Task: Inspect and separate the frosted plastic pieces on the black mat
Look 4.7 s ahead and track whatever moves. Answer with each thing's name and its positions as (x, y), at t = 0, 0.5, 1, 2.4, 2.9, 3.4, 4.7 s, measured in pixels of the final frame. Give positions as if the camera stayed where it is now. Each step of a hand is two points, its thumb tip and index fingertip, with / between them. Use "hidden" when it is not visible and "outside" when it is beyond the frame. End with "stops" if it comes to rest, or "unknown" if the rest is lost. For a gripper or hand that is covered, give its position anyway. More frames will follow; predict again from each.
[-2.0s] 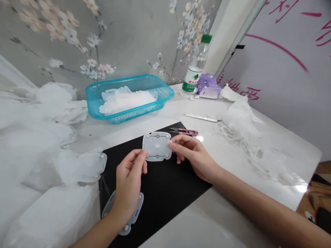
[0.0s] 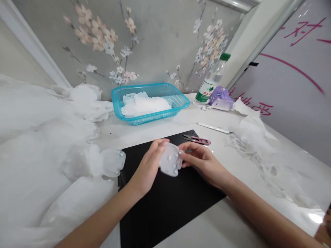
frosted plastic piece: (170, 159) (172, 153) (170, 118) hidden hidden hidden hidden
left hand: (165, 143)/(170, 144) (167, 149)/(169, 150) (157, 152)/(159, 146) unknown
right hand: (179, 156)/(176, 153) (185, 151)/(184, 152) (177, 112)/(180, 112) (174, 146)/(173, 144) (174, 145)/(175, 145) (173, 143)/(174, 146) (133, 155)/(128, 142)

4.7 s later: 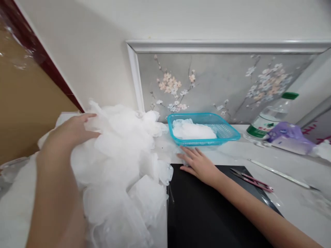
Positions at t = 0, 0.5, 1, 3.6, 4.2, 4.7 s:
sheet of joined frosted plastic pieces: (111, 121) (109, 125) (118, 120) (194, 176) (188, 165) (241, 88)
left hand: (102, 128)/(94, 116) (83, 107)/(81, 107) (81, 120)/(80, 104) (119, 121)/(126, 102) (168, 156)/(170, 160) outside/(213, 60)
right hand: (181, 167)/(177, 154) (127, 138)/(136, 120) (134, 96)/(137, 100) (253, 195)/(241, 188) (246, 192)/(239, 172) (245, 117)/(223, 112)

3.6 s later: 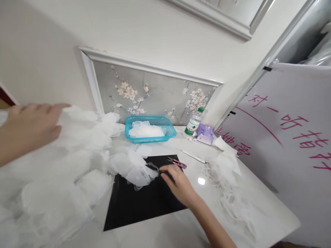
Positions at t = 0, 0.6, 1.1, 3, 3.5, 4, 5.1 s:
sheet of joined frosted plastic pieces: (133, 167) (136, 161) (135, 116) (150, 188) (148, 193) (138, 190) (152, 181)
left hand: (67, 128)/(76, 112) (118, 155)/(121, 159) (129, 90)/(116, 105) unknown
right hand: (165, 173)/(162, 171) (168, 173)/(167, 162) (139, 130)/(139, 126) (166, 178)/(168, 175) (158, 174)/(153, 172) (148, 247)/(144, 228) (195, 188)/(193, 188)

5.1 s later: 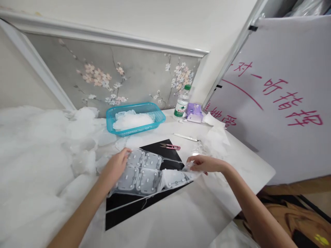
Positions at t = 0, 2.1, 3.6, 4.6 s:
sheet of joined frosted plastic pieces: (146, 174) (137, 177) (141, 179) (144, 177)
slim white craft knife: (186, 137) (144, 203) (167, 187) (150, 163)
left hand: (125, 155)/(129, 153) (131, 181)/(133, 172) unknown
right hand: (190, 169)/(188, 169) (153, 186)/(157, 170) (166, 174)/(166, 173) (134, 173)/(137, 172)

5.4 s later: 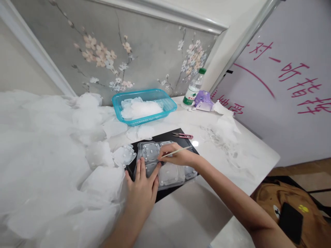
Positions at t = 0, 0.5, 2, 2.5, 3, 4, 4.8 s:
sheet of joined frosted plastic pieces: (163, 165) (163, 165) (162, 165) (163, 165) (161, 166) (160, 166) (158, 172)
slim white craft knife: (176, 152) (177, 149) (187, 145) (193, 157) stops
left hand: (153, 177)/(159, 163) (154, 177)/(160, 163) (153, 177)/(159, 163) (154, 177)/(160, 163) (153, 177)/(158, 165) (151, 176)/(153, 163) (142, 166)/(143, 169)
right hand: (159, 160)/(161, 162) (161, 159)/(163, 160) (167, 148)/(166, 150) (191, 144)/(184, 144) (149, 161)/(151, 161) (150, 154)/(152, 154) (146, 165)/(142, 159)

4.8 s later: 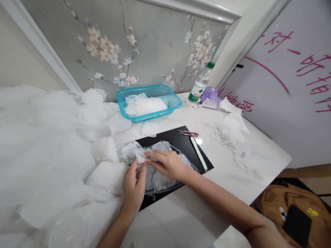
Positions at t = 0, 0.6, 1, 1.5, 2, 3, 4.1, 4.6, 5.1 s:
sheet of joined frosted plastic pieces: (161, 169) (163, 170) (162, 175) (164, 173) (164, 174) (162, 176) (165, 178) stops
slim white craft knife: (199, 154) (199, 154) (199, 154) (199, 154) (199, 154) (199, 154) (200, 147) (181, 155) (173, 160)
frosted plastic piece: (146, 155) (160, 144) (159, 153) (165, 145) (164, 146) (159, 148) stops
frosted plastic piece: hidden hidden hidden (148, 177) (148, 172) (142, 175) (145, 167) (145, 168) (145, 171)
left hand: (146, 163)/(146, 165) (149, 165)/(150, 173) (145, 162)/(144, 167) (136, 166)/(137, 173) (150, 166)/(146, 160) (146, 170)/(140, 168) (148, 162)/(144, 153) (150, 164)/(144, 154) (150, 165)/(144, 153)
right hand: (150, 162)/(145, 156) (167, 138)/(164, 139) (160, 158)/(151, 156) (169, 137)/(169, 141) (155, 156)/(151, 154) (156, 151)/(156, 154) (209, 140)/(203, 135) (161, 159)/(158, 159) (152, 164)/(149, 165)

